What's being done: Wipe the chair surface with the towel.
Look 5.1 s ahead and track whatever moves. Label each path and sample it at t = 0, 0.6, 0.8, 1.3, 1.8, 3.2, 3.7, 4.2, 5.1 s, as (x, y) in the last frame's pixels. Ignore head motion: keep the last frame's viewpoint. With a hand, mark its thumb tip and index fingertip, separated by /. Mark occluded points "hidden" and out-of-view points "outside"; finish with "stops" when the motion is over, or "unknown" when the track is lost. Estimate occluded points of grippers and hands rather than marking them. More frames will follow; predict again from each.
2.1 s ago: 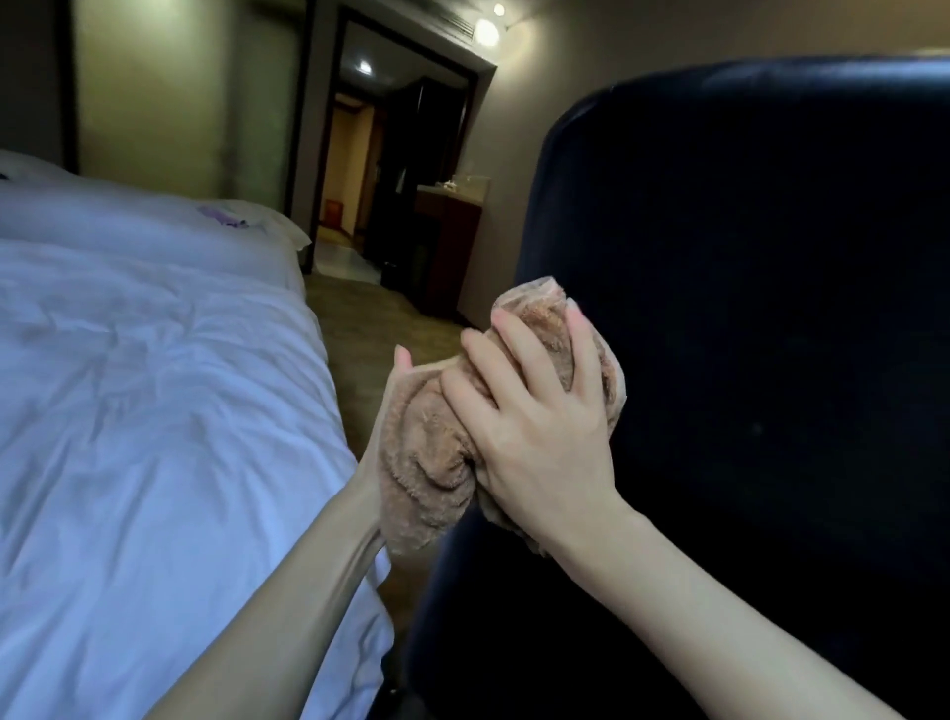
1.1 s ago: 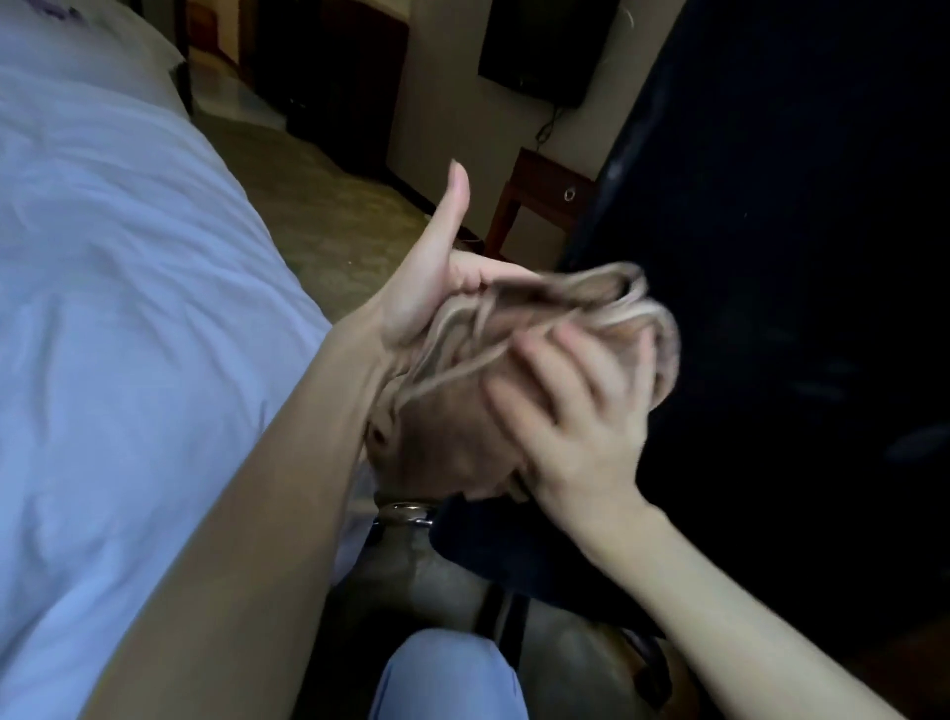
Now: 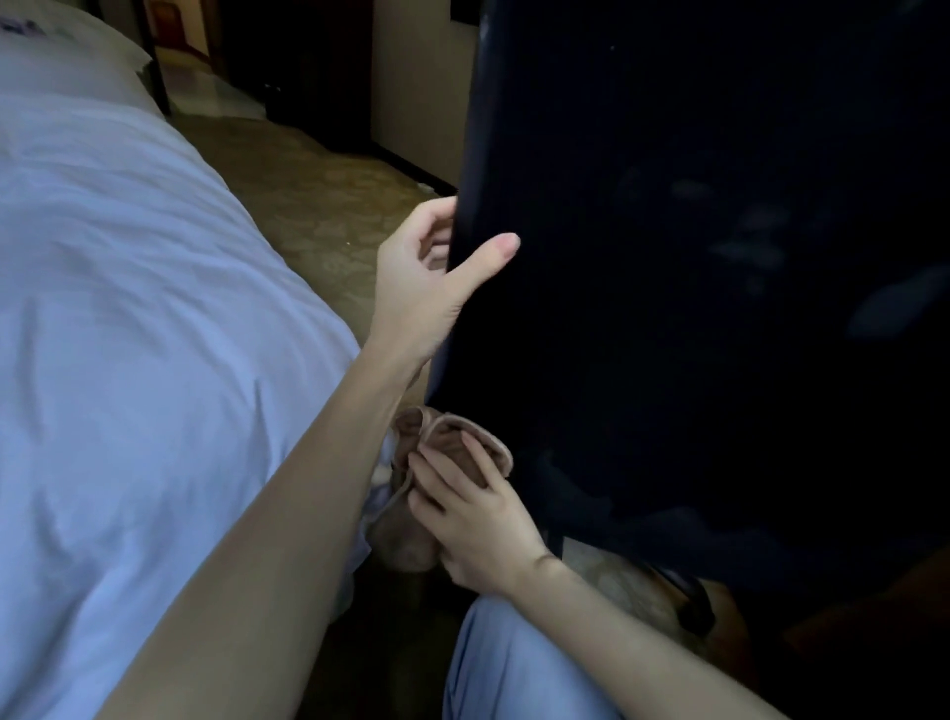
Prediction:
brown towel: (430, 482) (657, 538) (704, 553) (510, 458) (663, 565) (762, 510) (774, 425) (789, 314) (680, 112)
black leather swivel chair: (705, 401) (718, 373) (718, 371) (678, 383) (641, 350) (669, 338) (688, 337) (712, 337) (749, 322)
left hand: (507, 242)/(484, 218) (467, 257)/(458, 270) (463, 252)/(451, 274) (479, 322)/(425, 299) (461, 303)/(420, 285) (490, 297)/(444, 292) unknown
right hand: (445, 521)/(426, 489) (690, 529)/(674, 531) (725, 554)/(708, 542) (493, 460)/(488, 466) (664, 570)/(652, 562) (826, 489)/(803, 475) unknown

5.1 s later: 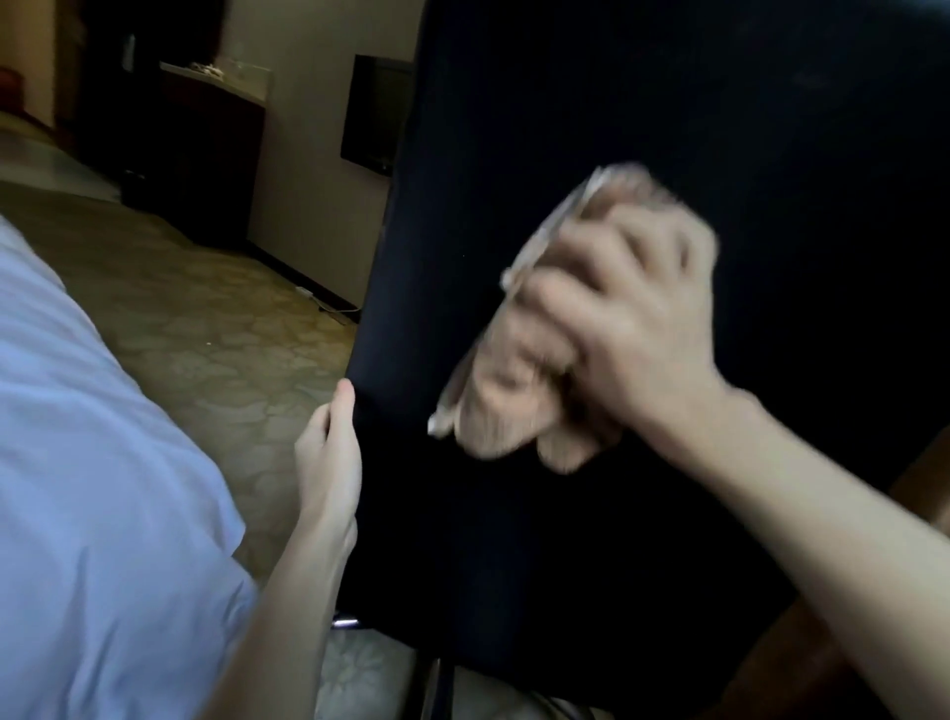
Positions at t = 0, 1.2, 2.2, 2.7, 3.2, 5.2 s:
brown towel: (549, 327) (810, 364) outside outside (944, 285) (707, 541)
black leather swivel chair: (609, 475) (572, 486) (724, 387) (681, 420) (649, 446) (678, 499)
left hand: (345, 382)/(373, 409) (405, 402)/(366, 368) (799, 8)/outside unknown
right hand: (555, 264)/(537, 272) (813, 365)/(881, 330) outside (945, 386)/outside (870, 304)/(934, 252) (686, 526)/(668, 505)

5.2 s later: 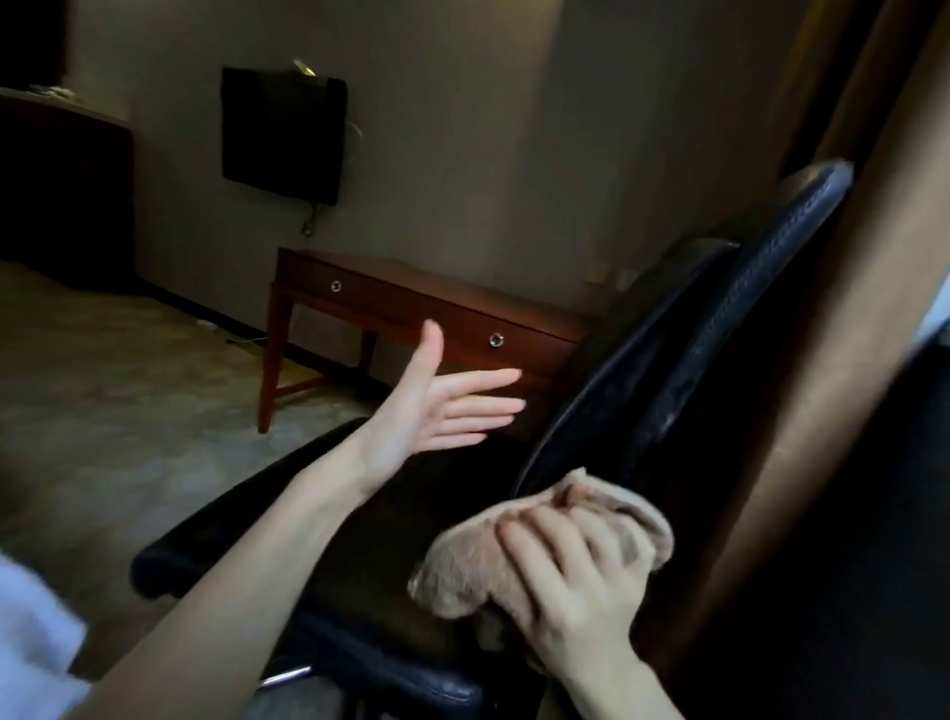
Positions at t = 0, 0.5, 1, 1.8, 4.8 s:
brown towel: (534, 549) (589, 447) (621, 387) (542, 441) (495, 292)
black leather swivel chair: (490, 520) (492, 498) (493, 487) (458, 481) (476, 450)

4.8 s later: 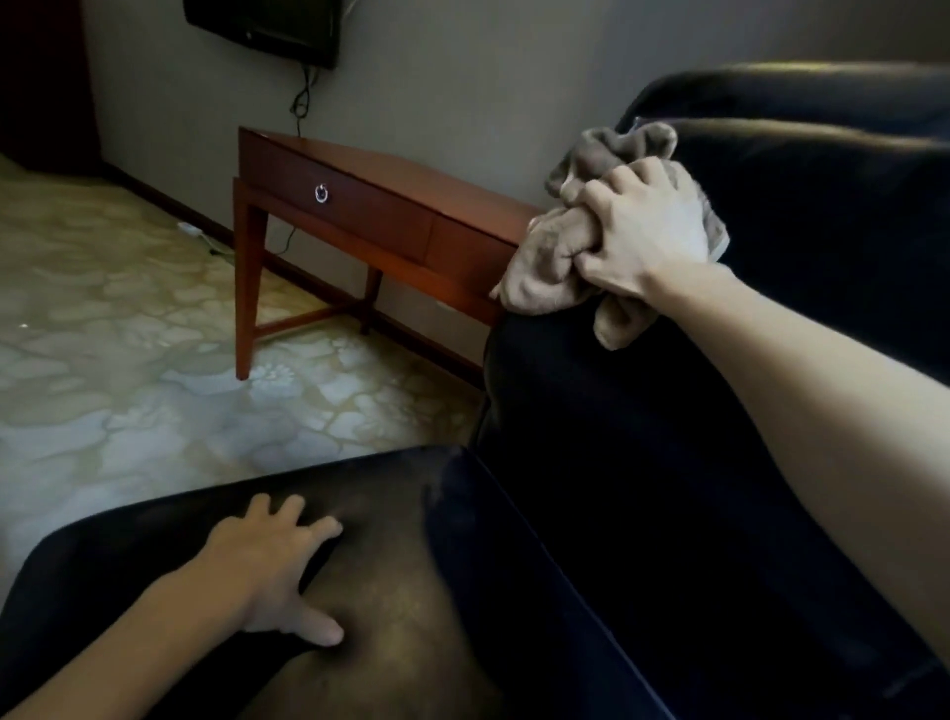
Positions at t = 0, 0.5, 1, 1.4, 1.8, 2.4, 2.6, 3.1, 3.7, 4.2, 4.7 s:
brown towel: (601, 230) (651, 400) (735, 688) outside outside outside (402, 527) (368, 516) (276, 530) outside outside
black leather swivel chair: (534, 534) (562, 626) outside outside outside outside outside (429, 640) (363, 696) outside outside
left hand: (347, 631)/(347, 513) (355, 681)/(348, 561) outside/(160, 713) outside outside outside outside/(0, 690) outside/(28, 655) outside unknown

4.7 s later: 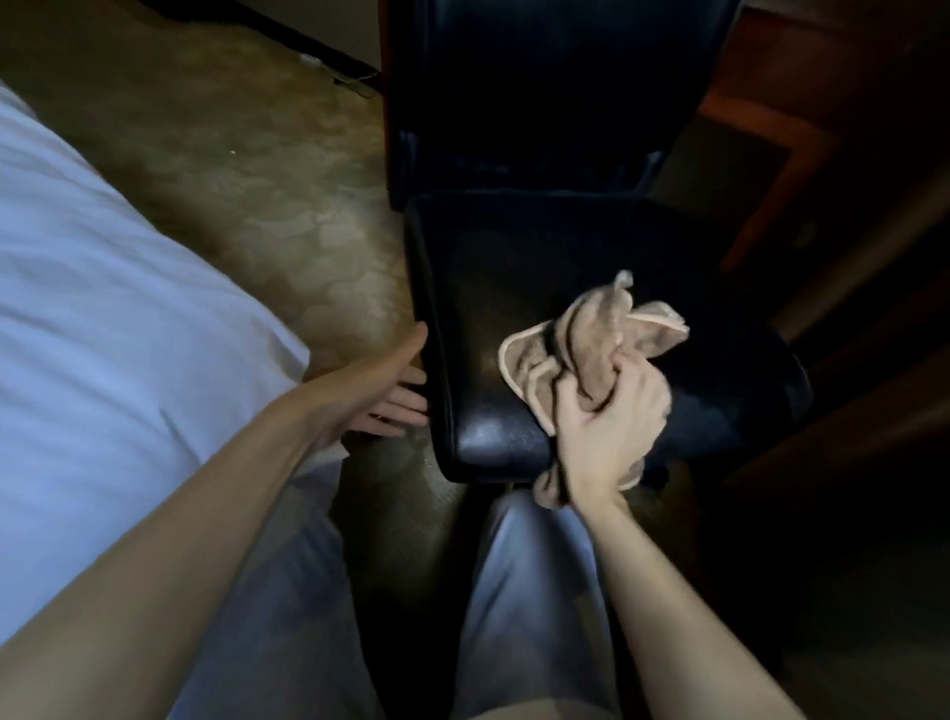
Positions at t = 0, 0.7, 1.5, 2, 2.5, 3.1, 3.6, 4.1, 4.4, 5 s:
brown towel: (586, 364) (772, 397) (783, 379) (572, 416) (778, 395) (615, 432) (702, 457) (708, 465) (736, 470) (471, 350)
black leather swivel chair: (549, 245) (580, 255) (574, 259) (576, 253) (576, 258) (581, 254) (523, 269) (512, 261) (515, 264) (518, 248)
left hand: (429, 321)/(424, 383) (456, 374)/(446, 385) (426, 359)/(412, 354) (407, 356)/(405, 355) (429, 363)/(434, 364) (476, 396)/(478, 404) (391, 335)/(414, 359) (483, 322)/(470, 351) (503, 345)/(486, 364) (364, 349)/(411, 358)
right hand: (568, 382)/(604, 366) (794, 427)/(828, 401) (801, 389)/(833, 381) (529, 449)/(566, 410) (812, 398)/(831, 400) (579, 458)/(610, 439) (705, 469)/(727, 459) (711, 483)/(727, 475) (735, 480)/(760, 479) (414, 382)/(438, 358)

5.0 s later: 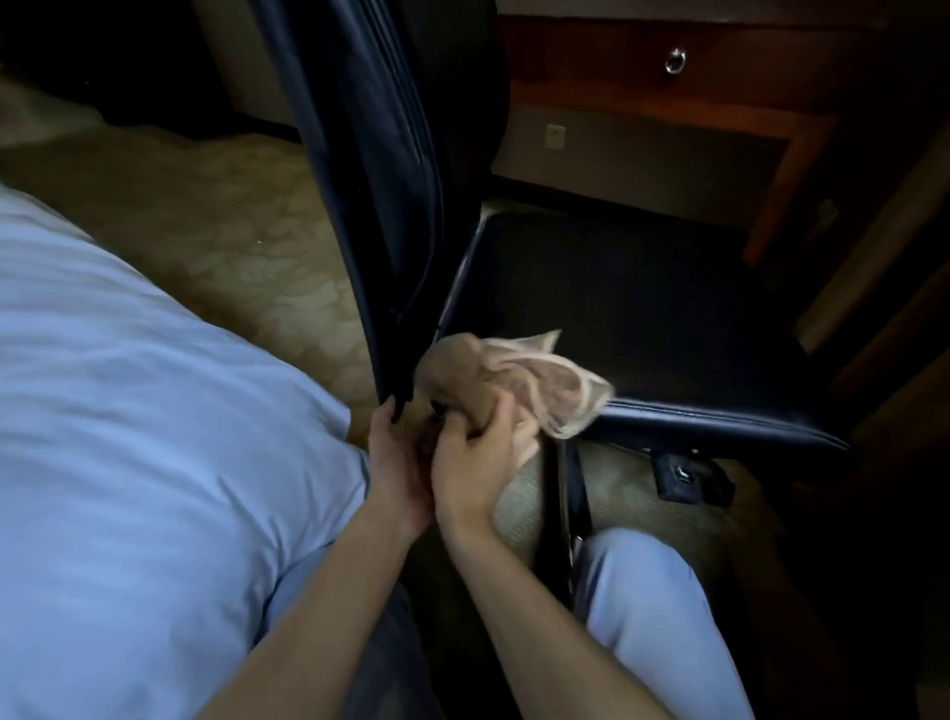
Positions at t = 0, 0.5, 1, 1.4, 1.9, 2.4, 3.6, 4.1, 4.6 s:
brown towel: (505, 386) (667, 329) (689, 333) (758, 350) (835, 370) outside (852, 418) (637, 432) (525, 421)
black leather swivel chair: (534, 282) (521, 280) (550, 263) (599, 249) (631, 252) (657, 264) (688, 312) (676, 313) (690, 297)
left hand: (402, 401)/(448, 403) (505, 363)/(496, 396) (504, 315)/(476, 302) (638, 399)/(618, 364) (715, 424)/(698, 382) (767, 512)/(747, 401) (457, 395)/(426, 421) (442, 389)/(446, 435) (421, 395)/(437, 429)
right hand: (454, 425)/(473, 399) (697, 342)/(715, 302) (730, 348)/(754, 304) (794, 365)/(823, 317) (875, 393)/(921, 345) outside (897, 415)/(932, 418) (583, 452)/(628, 433) (547, 434)/(556, 385)

